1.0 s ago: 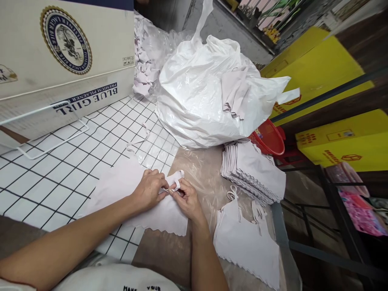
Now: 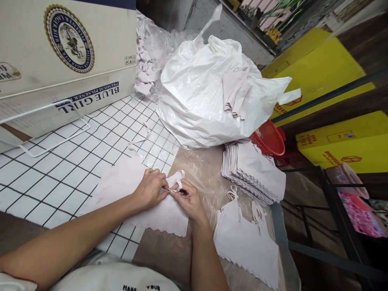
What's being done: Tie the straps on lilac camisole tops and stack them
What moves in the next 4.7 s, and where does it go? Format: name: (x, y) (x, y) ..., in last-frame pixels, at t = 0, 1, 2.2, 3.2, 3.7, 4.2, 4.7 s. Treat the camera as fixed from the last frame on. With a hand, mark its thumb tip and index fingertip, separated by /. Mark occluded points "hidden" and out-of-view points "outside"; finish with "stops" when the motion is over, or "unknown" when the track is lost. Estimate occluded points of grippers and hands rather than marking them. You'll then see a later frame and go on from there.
left hand: (166, 191)/(166, 192) (167, 193)/(166, 195) (165, 194)/(166, 196) (167, 193)/(167, 195) (171, 192)/(170, 195) (172, 191)/(171, 189) (134, 170)/(139, 166)
right hand: (170, 189)/(170, 192) (172, 190)/(173, 195) (172, 191)/(172, 196) (173, 192)/(177, 198) (173, 189)/(173, 191) (188, 156)/(187, 163) (154, 148)/(159, 152)

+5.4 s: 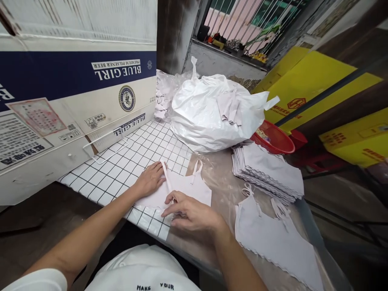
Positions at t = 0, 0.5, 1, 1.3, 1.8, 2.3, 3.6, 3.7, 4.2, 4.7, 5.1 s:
left hand: (163, 177)/(167, 167) (159, 174)/(169, 162) (157, 174)/(166, 161) (164, 179)/(165, 175) (163, 178)/(161, 180) (163, 176)/(161, 181) (164, 179)/(161, 182) (165, 179)/(162, 181) (165, 179)/(162, 182) (161, 179)/(159, 182) (164, 178)/(162, 181)
right hand: (171, 221)/(162, 217) (161, 173)/(164, 179) (180, 194)/(175, 195) (172, 168)/(169, 169) (167, 173)/(168, 173) (166, 175)/(166, 176) (166, 178)/(168, 181) (167, 177)/(168, 180) (165, 177)/(167, 180) (163, 178)/(163, 180) (164, 177)/(167, 180)

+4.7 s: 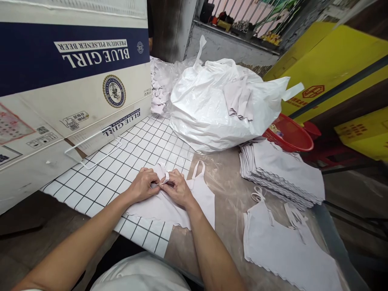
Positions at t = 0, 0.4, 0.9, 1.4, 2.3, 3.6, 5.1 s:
left hand: (158, 185)/(155, 188) (160, 184)/(158, 187) (159, 185)/(158, 187) (158, 185)/(155, 187) (158, 184)/(155, 187) (158, 185)/(157, 186) (138, 180)/(133, 177)
right hand: (159, 184)/(160, 186) (160, 184)/(164, 186) (161, 183)/(162, 185) (164, 181)/(164, 184) (162, 181)/(162, 184) (161, 181)/(160, 186) (208, 194)/(213, 195)

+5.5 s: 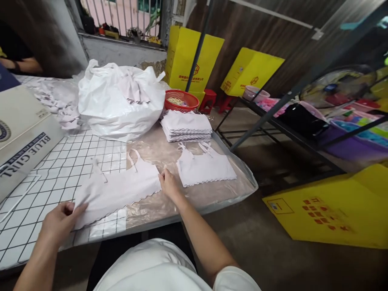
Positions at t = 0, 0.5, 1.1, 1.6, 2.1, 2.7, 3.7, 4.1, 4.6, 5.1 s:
lilac camisole top: (119, 191) (148, 194) (144, 193) (148, 198) (167, 170) (207, 161) (216, 166) (209, 166) stops
lilac camisole top: hidden hidden hidden hidden hidden hidden hidden (69, 116) (75, 117) (131, 197)
left hand: (88, 203)/(73, 213) (98, 209)/(90, 213) (77, 229)/(72, 237) (112, 212)/(102, 221) unknown
right hand: (159, 175)/(161, 177) (174, 176)/(176, 177) (172, 187)/(174, 186) (175, 190)/(176, 186) (205, 146)/(208, 144) (231, 152)/(232, 151) (188, 170)/(187, 173) (134, 181)/(132, 184) (126, 172)/(125, 176) (154, 175)/(155, 177)

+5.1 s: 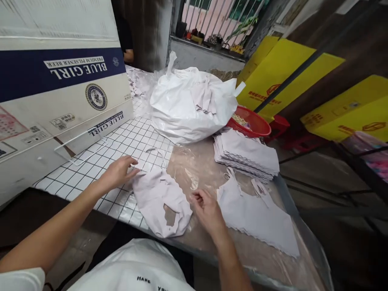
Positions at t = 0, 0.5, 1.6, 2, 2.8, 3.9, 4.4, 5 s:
lilac camisole top: (160, 200) (158, 201) (163, 197) (156, 196) (146, 204) (117, 186) (180, 121) (157, 197)
left hand: (139, 168)/(137, 166) (157, 212)/(158, 214) (123, 171)/(121, 172) (132, 163)/(127, 161) (182, 197)/(174, 188) (106, 161)/(109, 128) (140, 92)/(139, 92) (113, 198)/(123, 200)
right hand: (193, 195)/(192, 197) (177, 228)/(177, 224) (216, 192)/(217, 196) (203, 181)/(203, 183) (172, 180)/(175, 182) (183, 192)/(183, 191) (219, 115)/(226, 119) (178, 240)/(180, 231)

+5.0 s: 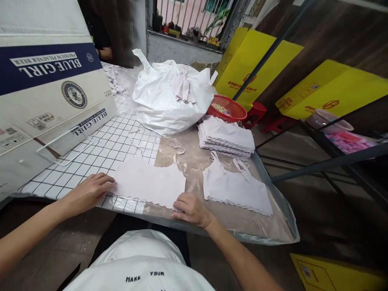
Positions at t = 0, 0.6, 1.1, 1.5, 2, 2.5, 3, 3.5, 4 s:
left hand: (106, 188)/(116, 190) (179, 172)/(181, 175) (179, 173)/(186, 170) (178, 174)/(184, 171) (178, 175)/(183, 172) (179, 174)/(183, 171) (178, 173)/(184, 171) (173, 162)/(178, 149) (175, 157)/(174, 159)
right hand: (171, 214)/(173, 209) (180, 146)/(178, 144) (188, 169)/(182, 167) (176, 155)/(181, 164) (176, 161)/(180, 161) (181, 171)/(183, 174) (197, 184)/(187, 185) (182, 162)/(182, 158) (176, 150)/(180, 154)

